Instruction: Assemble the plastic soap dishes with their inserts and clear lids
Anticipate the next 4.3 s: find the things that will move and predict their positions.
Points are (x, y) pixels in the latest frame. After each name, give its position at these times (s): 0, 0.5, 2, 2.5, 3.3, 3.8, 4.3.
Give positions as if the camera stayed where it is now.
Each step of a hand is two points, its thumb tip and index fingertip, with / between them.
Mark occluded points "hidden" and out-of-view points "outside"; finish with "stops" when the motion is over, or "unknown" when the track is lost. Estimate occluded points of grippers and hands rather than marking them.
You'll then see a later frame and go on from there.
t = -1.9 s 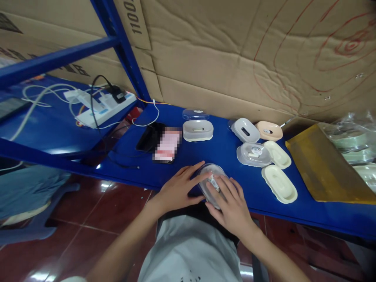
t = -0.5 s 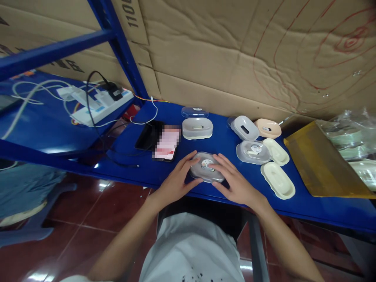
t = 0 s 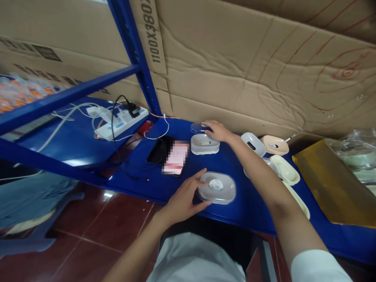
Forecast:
clear lid with sticker: (216, 186) (215, 185) (205, 160) (205, 151) stops
grey slotted soap dish insert: (216, 189) (215, 187) (205, 162) (205, 153) stops
clear lid with sticker: (201, 128) (214, 134) (214, 134) (213, 135) (217, 185) stops
grey slotted soap dish insert: (205, 143) (216, 151) (267, 152) stops
cream soap dish base: (205, 152) (214, 159) (234, 167) (222, 190) (217, 189) stops
left hand: (208, 203)/(206, 187) (208, 201)/(210, 177) (203, 171)/(201, 159) (215, 210)/(220, 198) (206, 198)/(207, 169) (207, 202)/(212, 176) (210, 205)/(214, 179)
right hand: (206, 130)/(201, 124) (221, 142)/(218, 140) (226, 170)/(224, 160) (225, 148)/(219, 137) (229, 207)/(222, 194) (219, 207)/(210, 196) (218, 206)/(209, 197)

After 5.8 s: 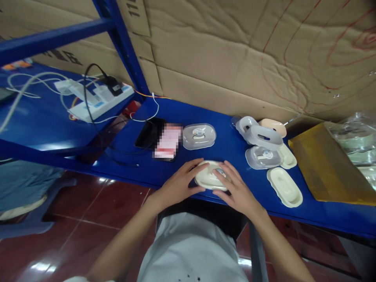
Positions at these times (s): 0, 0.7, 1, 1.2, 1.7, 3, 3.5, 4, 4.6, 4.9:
clear lid with sticker: (213, 174) (228, 158) (230, 153) (230, 153) (230, 153) (232, 157) (212, 179) (211, 179) (213, 167) (224, 153)
grey slotted soap dish insert: (264, 137) (264, 137) (270, 135) (239, 172) (211, 179) (207, 180) (211, 181) (210, 181) (213, 170) (224, 156)
cream soap dish base: (212, 176) (211, 178) (203, 172) (191, 158) (199, 160) (207, 180) hidden hidden hidden hidden
cream soap dish base: (285, 186) (285, 186) (285, 186) (285, 186) (285, 186) (285, 186) (285, 186) (285, 186) (285, 186) (277, 185)
left hand: (203, 188)/(210, 164) (198, 188)/(203, 180) (189, 183)/(193, 175) (177, 172)/(181, 165) (190, 173)/(193, 167) (197, 194)/(200, 175) (204, 197)/(205, 165) (202, 197)/(204, 166) (208, 180)/(211, 164) (224, 178)/(236, 161)
right hand: (215, 192)/(213, 172) (240, 163)/(241, 146) (262, 144)/(262, 138) (237, 186)/(230, 177) (228, 197)/(223, 184) (236, 173)/(236, 157) (221, 198)/(211, 182) (221, 197)/(209, 184) (245, 186)/(248, 168) (276, 203)/(271, 192)

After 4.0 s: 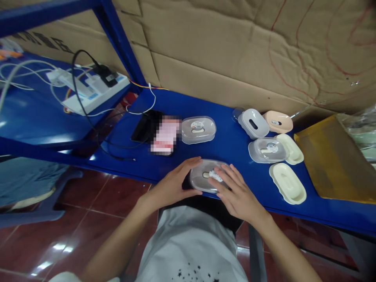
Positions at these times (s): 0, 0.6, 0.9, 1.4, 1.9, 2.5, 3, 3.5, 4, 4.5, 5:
clear lid with sticker: (210, 175) (213, 162) (225, 148) stops
grey slotted soap dish insert: (209, 177) (213, 166) (225, 151) stops
cream soap dish base: (288, 183) (288, 183) (283, 182) (230, 180) (225, 177) (214, 187) (223, 180) (223, 178) (223, 180) (223, 180) hidden
grey slotted soap dish insert: (253, 124) (253, 124) (253, 124) (253, 124) (254, 115) (230, 177) (223, 178) (223, 178) (222, 181) stops
clear lid with sticker: (237, 114) (237, 114) (237, 114) (237, 114) (237, 114) (237, 114) (237, 114) (237, 114) (242, 117) (236, 118) (222, 180)
left hand: (201, 193)/(203, 162) (207, 176)/(211, 160) (223, 174)/(237, 157) (210, 189)/(217, 180) (206, 186)/(213, 165) (209, 194)/(212, 166) (208, 192)/(217, 175) (210, 191)/(215, 176) (205, 191)/(213, 173) (207, 191)/(213, 170) (209, 192)/(216, 165)
right hand: (220, 193)/(207, 180) (245, 183)/(249, 164) (277, 200)/(273, 188) (296, 163)/(294, 152) (254, 119)/(255, 120) (247, 201)/(234, 187) (232, 200)/(221, 190) (231, 200)/(222, 192) (240, 128)/(242, 114) (235, 131)/(240, 116) (224, 199)/(221, 177)

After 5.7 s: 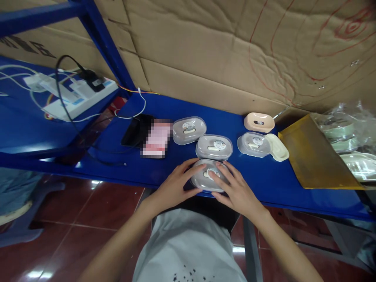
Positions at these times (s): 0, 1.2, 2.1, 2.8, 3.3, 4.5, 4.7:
grey slotted soap dish insert: (210, 177) (211, 179) (211, 143) stops
clear lid with sticker: (210, 175) (211, 176) (211, 140) stops
cream soap dish base: (277, 147) (277, 147) (248, 179) (214, 172) (216, 174) (214, 170) hidden
peach slotted soap dish insert: (259, 122) (259, 122) (259, 122) (270, 116) (216, 175) (214, 172) (215, 175)
clear lid with sticker: hidden hidden hidden (263, 126) (263, 126) (270, 135) (215, 173)
left hand: (200, 188)/(206, 166) (201, 191)/(206, 165) (222, 196)/(234, 181) (203, 185)/(212, 171) (203, 190)/(212, 166) (204, 187)/(206, 159) (206, 189)/(207, 159)
right hand: (215, 192)/(208, 173) (210, 195)/(206, 176) (252, 201)/(247, 188) (274, 132)/(273, 128) (229, 190)/(219, 183) (273, 152)/(277, 136) (221, 193)/(221, 176)

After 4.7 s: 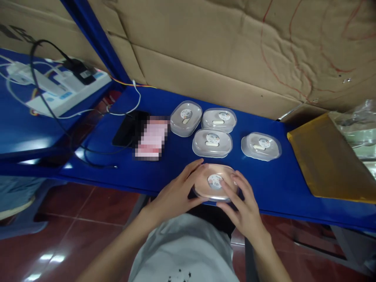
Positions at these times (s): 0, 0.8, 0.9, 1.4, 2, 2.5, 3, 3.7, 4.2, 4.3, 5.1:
clear lid with sticker: (186, 117) (186, 117) (186, 117) (186, 117) (186, 117) (186, 117) (186, 117) (186, 117) (191, 113) (191, 113) (197, 102)
grey slotted soap dish insert: (186, 120) (186, 120) (186, 120) (186, 120) (186, 120) (186, 120) (186, 120) (186, 120) (186, 120) (186, 120) (199, 117)
clear lid with sticker: (219, 118) (219, 118) (219, 118) (219, 118) (219, 118) (219, 118) (219, 118) (239, 115) (251, 113) stops
grey slotted soap dish insert: (219, 121) (219, 121) (219, 121) (219, 121) (219, 121) (219, 121) (219, 121) (214, 140) (221, 134) (223, 135) (263, 129)
cream soap dish base: hidden hidden hidden hidden hidden hidden hidden (216, 155) (219, 146) (219, 146) (219, 142)
cream soap dish base: hidden hidden hidden hidden (226, 172) (215, 184) (212, 169) (226, 184) stops
grey slotted soap dish insert: (213, 144) (213, 144) (213, 144) (214, 146) (226, 174) (227, 171) (250, 162) (306, 193) stops
clear lid with sticker: (213, 141) (213, 141) (213, 141) (214, 142) (234, 152) (237, 146) (247, 136) (281, 147) stops
peach slotted soap dish insert: (216, 184) (217, 184) (235, 177) (270, 157) (300, 155) stops
clear lid with sticker: (216, 181) (218, 181) (236, 174) (272, 153) (304, 152) stops
left hand: (205, 197)/(207, 164) (205, 197)/(209, 167) (204, 196)/(208, 167) (202, 161)/(207, 141) (216, 185)/(218, 158) (205, 184)/(210, 160) (196, 179)/(200, 172) (211, 152)/(216, 144) (207, 126)/(207, 111) (198, 126)/(192, 105) (205, 129)/(199, 123)
right hand: (222, 203)/(223, 185) (228, 196)/(229, 180) (240, 192)/(244, 176) (267, 167)/(279, 151) (235, 164)/(233, 150) (225, 182)/(221, 171) (244, 156)/(236, 141) (222, 124)/(215, 122) (223, 140)/(218, 132) (223, 143)/(218, 135) (213, 154)/(212, 141)

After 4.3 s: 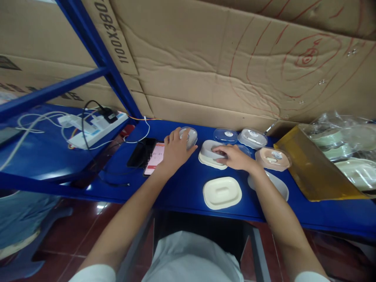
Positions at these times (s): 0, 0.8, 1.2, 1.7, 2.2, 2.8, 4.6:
clear lid with sticker: (188, 136) (192, 128) stops
grey slotted soap dish insert: (190, 141) (194, 138) (196, 138) (204, 138) (210, 141) (207, 142) (205, 142)
grey slotted soap dish insert: (214, 150) (239, 143) (239, 143) (235, 147) (235, 152) stops
clear lid with sticker: (253, 137) (253, 137) (253, 137) (253, 137) (248, 136) (229, 133) (229, 133)
grey slotted soap dish insert: (253, 140) (253, 140) (253, 140) (253, 140) (253, 140) (242, 141) (260, 138)
left hand: (195, 145)/(189, 130) (201, 147)/(196, 143) (197, 145)/(195, 143) (199, 141)/(202, 139) (210, 151)/(216, 147) (215, 160)/(221, 153) (228, 210)/(240, 197)
right hand: (217, 158)/(212, 151) (209, 167)/(208, 157) (212, 160)/(208, 159) (232, 145)/(228, 140) (250, 134)/(248, 129) (249, 150)/(241, 144) (268, 158)/(264, 151)

